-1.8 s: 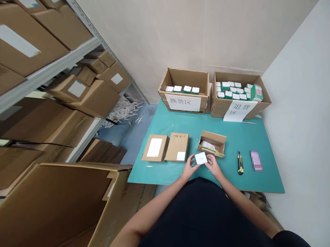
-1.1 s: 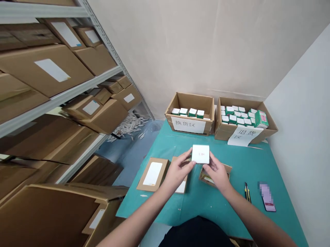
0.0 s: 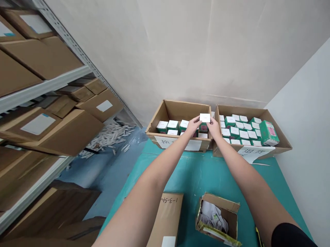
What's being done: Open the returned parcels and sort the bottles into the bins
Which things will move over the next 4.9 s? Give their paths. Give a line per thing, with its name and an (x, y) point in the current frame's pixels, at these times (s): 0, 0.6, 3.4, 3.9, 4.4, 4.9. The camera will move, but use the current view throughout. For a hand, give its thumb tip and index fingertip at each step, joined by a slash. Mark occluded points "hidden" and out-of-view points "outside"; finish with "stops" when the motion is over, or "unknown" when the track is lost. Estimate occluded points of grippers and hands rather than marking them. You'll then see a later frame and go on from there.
small white and green product box: (205, 120) (204, 127) hidden hidden hidden (208, 130)
left hand: (202, 121)/(203, 116) (198, 130)/(200, 128) unknown

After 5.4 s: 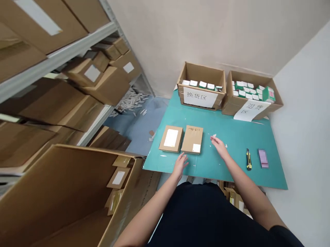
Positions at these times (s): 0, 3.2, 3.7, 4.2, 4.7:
taped cardboard parcel with handwriting: (192, 140) (219, 158) (219, 152) (223, 153) (223, 151)
left hand: (186, 154)/(185, 152) (207, 148)/(206, 150) (208, 148)/(205, 147) stops
right hand: (211, 140)/(209, 137) (235, 153)/(230, 152) (232, 153)/(231, 148) (239, 156)/(236, 150) (236, 148)/(232, 147)

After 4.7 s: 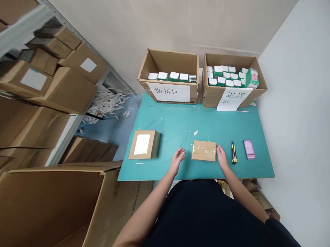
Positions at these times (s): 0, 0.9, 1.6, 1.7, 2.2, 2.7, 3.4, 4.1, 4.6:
taped cardboard parcel with handwriting: (204, 151) (202, 152) (218, 152) (214, 154) (217, 150) (200, 151) stops
yellow and black utility knife: (234, 153) (234, 153) (234, 153) (234, 153) (234, 153) (234, 153) (236, 149) (195, 152) (185, 156)
left hand: (183, 152)/(183, 148) (186, 154)/(186, 151) (184, 152)/(184, 151) (184, 152)/(185, 151) (184, 153)/(184, 151) (191, 156)/(188, 150) (190, 156)/(186, 152) (190, 154)/(188, 151) (191, 153)/(186, 150)
right hand: (216, 147)/(214, 145) (214, 155)/(213, 149) (225, 149)/(220, 151) (223, 148)/(217, 149) (222, 152)/(223, 146) (213, 154)/(212, 148) (230, 154)/(233, 154) (208, 154)/(202, 148) (205, 151)/(197, 148)

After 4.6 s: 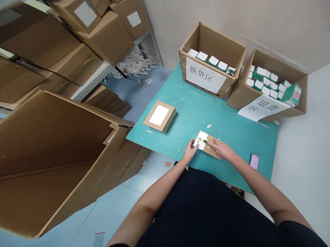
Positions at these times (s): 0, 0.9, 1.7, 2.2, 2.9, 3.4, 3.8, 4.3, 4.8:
yellow and black utility knife: (209, 145) (209, 143) (218, 145) (238, 153) (252, 164) (255, 168) (255, 170) (257, 168) (256, 172)
left hand: (198, 144)/(194, 138) (198, 143)/(196, 138) (198, 143)/(196, 138) (198, 143)/(196, 138) (198, 144)/(196, 139) (202, 146)/(207, 136) stops
right hand: (213, 148)/(206, 142) (217, 148)/(206, 142) (225, 151)/(213, 146) (241, 159)/(227, 153) (247, 170)/(236, 161) (232, 168)/(233, 160) (229, 168)/(229, 159) (229, 168)/(229, 159) (227, 171)/(227, 163)

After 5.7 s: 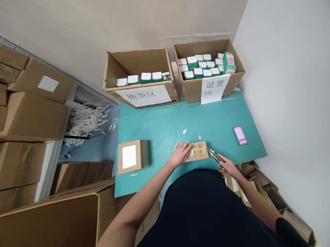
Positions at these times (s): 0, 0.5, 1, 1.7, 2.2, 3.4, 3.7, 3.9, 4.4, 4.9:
taped cardboard parcel with handwriting: (193, 152) (192, 153) (192, 153) (193, 152) (194, 150) (193, 143) stops
yellow and black utility knife: (217, 157) (216, 155) (216, 158) (219, 146) (207, 137) (211, 138) (213, 140) (213, 142) (216, 141) (216, 143)
left hand: (187, 151)/(191, 145) (193, 164)/(195, 149) (193, 163)/(194, 150) (191, 162)/(190, 148) (180, 157)/(180, 149) (178, 145)/(179, 137) (189, 154)/(188, 139) stops
right hand: (218, 162)/(217, 153) (219, 160)/(216, 152) (219, 163)/(217, 155) (221, 152)/(220, 146) (207, 142)/(207, 140) (211, 142)/(212, 140) (212, 144)/(212, 142) (213, 146)/(213, 143) (218, 147)/(216, 139) (217, 147)/(215, 139)

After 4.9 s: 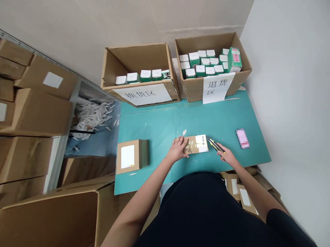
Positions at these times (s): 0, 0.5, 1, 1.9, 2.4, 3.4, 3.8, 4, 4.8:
yellow and black utility knife: (217, 147) (217, 149) (218, 154) (216, 151) (217, 152) (226, 145) (222, 142) stops
left hand: (188, 156)/(188, 139) (188, 155)/(188, 139) (187, 156)/(188, 140) (188, 156)/(188, 140) (188, 156)/(188, 140) (185, 149)/(179, 137) (177, 143)/(177, 142) (174, 141)/(179, 142) (184, 140)/(181, 135)
right hand: (217, 152)/(216, 143) (218, 155)/(216, 146) (220, 160)/(218, 150) (217, 156)/(216, 147) (219, 160)/(217, 150) (224, 150)/(228, 144) (222, 146)/(225, 142) (219, 143)/(221, 139) (204, 137)/(205, 130)

